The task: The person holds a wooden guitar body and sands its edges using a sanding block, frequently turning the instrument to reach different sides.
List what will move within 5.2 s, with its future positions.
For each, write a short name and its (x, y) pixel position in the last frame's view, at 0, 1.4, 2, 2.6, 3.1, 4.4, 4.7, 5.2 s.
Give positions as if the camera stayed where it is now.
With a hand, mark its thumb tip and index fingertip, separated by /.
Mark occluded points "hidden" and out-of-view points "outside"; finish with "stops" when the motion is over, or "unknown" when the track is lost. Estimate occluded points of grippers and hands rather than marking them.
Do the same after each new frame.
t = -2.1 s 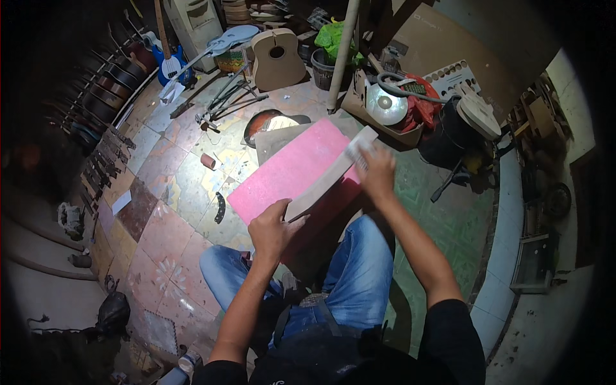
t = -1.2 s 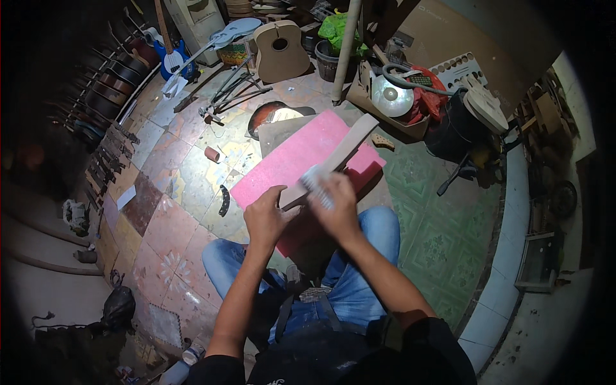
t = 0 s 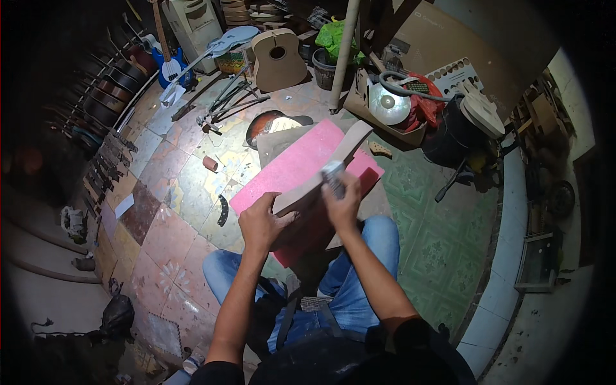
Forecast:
unfinished wooden electric guitar body: (316, 185) (324, 173) (328, 173) (325, 172) (322, 181) (293, 190) (288, 190) (315, 197)
white foam sanding block: (334, 177) (310, 197) (316, 195) (310, 195) (372, 128) (331, 157) (341, 188) (334, 200)
reddish-brown sandpaper piece: (331, 169) (303, 190) (309, 189) (305, 189) (369, 122) (327, 146) (339, 163) (325, 165)
left hand: (292, 215)/(276, 198) (294, 217)/(281, 199) (298, 221)/(285, 203) (291, 214)/(276, 196) (295, 213)/(279, 196) (276, 168)/(270, 143) (272, 152)/(276, 136) (302, 178)/(306, 182)
right hand: (322, 190)/(335, 179) (312, 203)/(320, 186) (318, 205)/(324, 186) (308, 202)/(323, 189) (367, 134)/(380, 127) (355, 151)/(318, 119) (356, 171)/(338, 150) (330, 183)/(331, 162)

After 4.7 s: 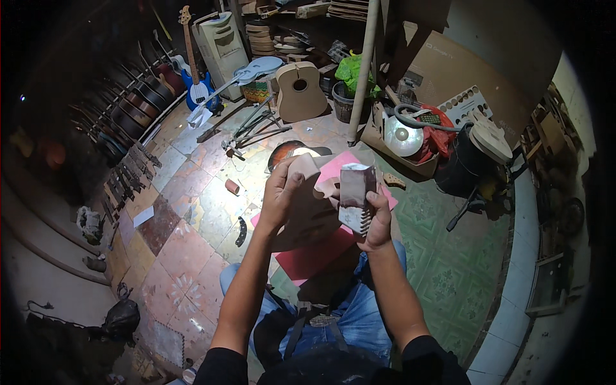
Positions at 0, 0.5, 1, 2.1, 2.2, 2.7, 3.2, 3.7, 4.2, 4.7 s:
unfinished wooden electric guitar body: (310, 207) (333, 214) (353, 221) (355, 213) (349, 214) (347, 218) (345, 220) (354, 223) (367, 209) (359, 206)
white foam sanding block: (355, 207) (349, 216) (378, 205) (374, 236) (369, 238) (365, 241) (362, 247) (375, 207) (389, 197) (390, 176)
reddish-brown sandpaper piece: (354, 186) (342, 186) (369, 195) (379, 192) (369, 198) (362, 201) (360, 208) (363, 198) (380, 187) (381, 168)
left hand: (298, 173)/(301, 160) (322, 196)/(325, 201) (352, 177)/(353, 186) (340, 181)/(340, 188) (334, 184)/(335, 187) (328, 188)/(333, 194) (325, 191)/(332, 196) (350, 178)/(357, 184) (357, 167)/(370, 175) (337, 165)/(354, 174)
right hand: (369, 192)/(354, 175) (346, 201)/(348, 185) (372, 212)/(390, 188) (376, 206)/(372, 199) (373, 206)/(367, 203) (370, 206)/(367, 201) (367, 211)/(362, 206) (371, 216)/(387, 192) (383, 213)/(395, 191) (375, 196)/(394, 174)

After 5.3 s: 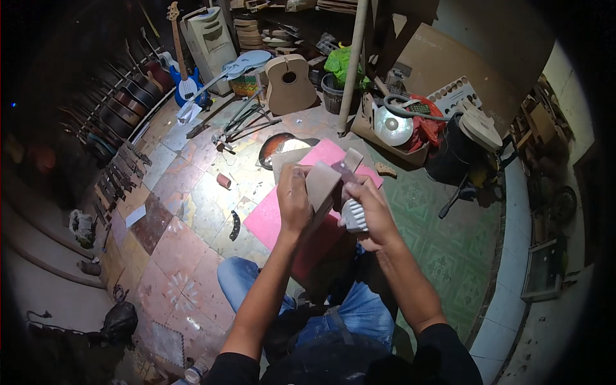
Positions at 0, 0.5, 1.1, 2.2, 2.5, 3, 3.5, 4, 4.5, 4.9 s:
unfinished wooden electric guitar body: (324, 197) (319, 206) (317, 211) (302, 199) (298, 199) (295, 203) (313, 191) (308, 196) (309, 192) (304, 192)
white foam sanding block: (353, 215) (345, 222) (347, 225) (376, 248) (363, 248) (346, 239) (338, 247) (349, 238) stops
reddish-brown sandpaper piece: (345, 174) (336, 182) (339, 185) (377, 220) (358, 228) (341, 220) (340, 224) (350, 224) (288, 206) (283, 215)
left hand: (296, 168)/(314, 173) (285, 173)/(303, 179) (286, 176)/(306, 183) (292, 173)/(258, 145) (282, 184)/(240, 152) (255, 175)/(244, 159) (272, 183)/(258, 180) (250, 192)/(252, 196) (265, 200)/(268, 204) (260, 200)/(265, 202)
right hand: (348, 187)/(343, 181) (340, 194)/(342, 185) (341, 199)/(334, 193) (377, 228)/(377, 220) (371, 225)/(351, 225) (344, 223)/(339, 226) (334, 222)/(338, 225) (353, 213)/(342, 213) (304, 227)/(295, 209) (293, 238)/(282, 208)

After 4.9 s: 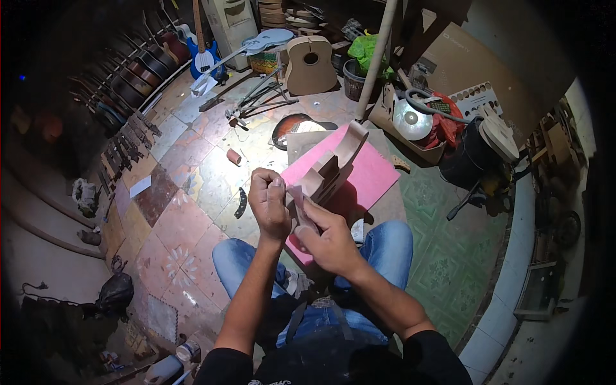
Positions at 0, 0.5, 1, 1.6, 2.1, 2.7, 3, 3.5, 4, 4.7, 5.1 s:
reddish-brown sandpaper piece: (298, 199) (298, 194) (312, 195) (303, 194) (312, 189) (340, 196) (310, 178) (306, 178) (323, 160) (305, 177) (308, 183)
left hand: (276, 181)/(280, 184) (278, 186)/(279, 184) (281, 187)/(281, 185) (281, 187)/(280, 185) (280, 186)/(280, 186) (297, 190)/(258, 175) (294, 179)/(281, 177) (283, 165)/(274, 165) (296, 163)/(285, 164) (290, 159)/(284, 161) (277, 161)/(283, 165)
right hand: (306, 225)/(297, 192) (314, 223)/(303, 192) (311, 225)/(304, 198) (311, 225)/(302, 205) (321, 216)/(306, 196) (347, 221)/(345, 193) (326, 216)/(317, 190) (316, 203)/(307, 186) (328, 187)/(316, 162) (313, 208)/(304, 199) (312, 211)/(307, 200)

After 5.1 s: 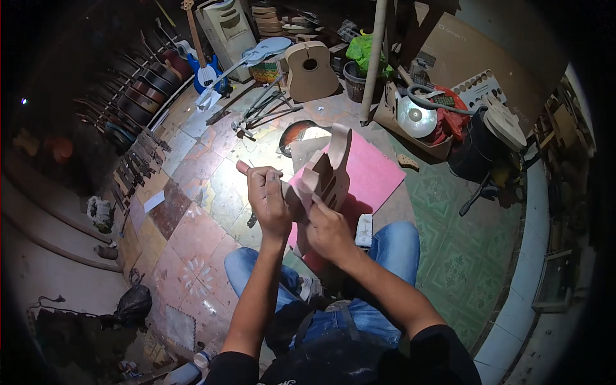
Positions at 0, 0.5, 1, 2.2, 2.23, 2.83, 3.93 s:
reddish-brown sandpaper piece: (303, 193) (306, 188) (304, 189) (351, 216) (351, 215) (352, 213) (304, 204)
left hand: (270, 175)/(277, 178) (272, 171)/(280, 174) (287, 170)/(282, 172) (309, 207)/(310, 198) (308, 203)/(306, 197) (323, 204)/(319, 204) (265, 175)/(276, 184)
right hand: (310, 219)/(304, 209) (312, 221)/(305, 202) (315, 215)/(307, 199) (362, 232)/(337, 211) (364, 232)/(337, 212) (366, 224)/(342, 209) (311, 232)/(300, 201)

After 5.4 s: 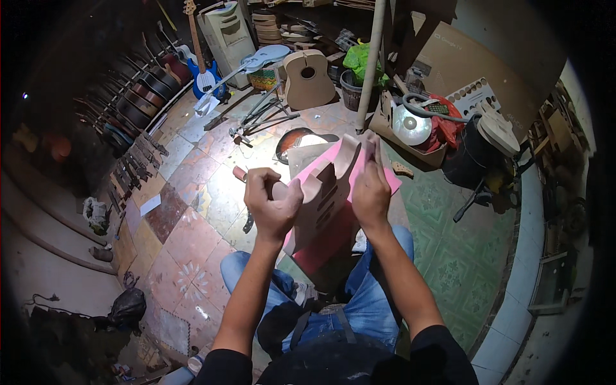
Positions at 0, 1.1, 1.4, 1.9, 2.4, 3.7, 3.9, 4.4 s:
unfinished wooden electric guitar body: (320, 197) (337, 188) (336, 189) (340, 195) (346, 195) (349, 198) (346, 198) (342, 200)
reddish-brown sandpaper piece: (371, 147) (324, 196) (326, 209) (336, 201) (330, 200) (330, 200) (330, 204) (333, 209)
left hand: (293, 183)/(275, 177) (301, 202)/(294, 190) (291, 183)/(297, 184) (310, 195)/(317, 194) (310, 204)/(313, 202) (309, 203)/(314, 203) (301, 201)/(310, 202) (298, 199)/(306, 201)
right hand: (361, 174)/(362, 144) (337, 219)/(326, 188) (353, 230)/(328, 200) (361, 229)/(335, 197) (356, 238)/(328, 207) (357, 230)/(333, 197) (351, 232)/(324, 194) (353, 236)/(327, 202)

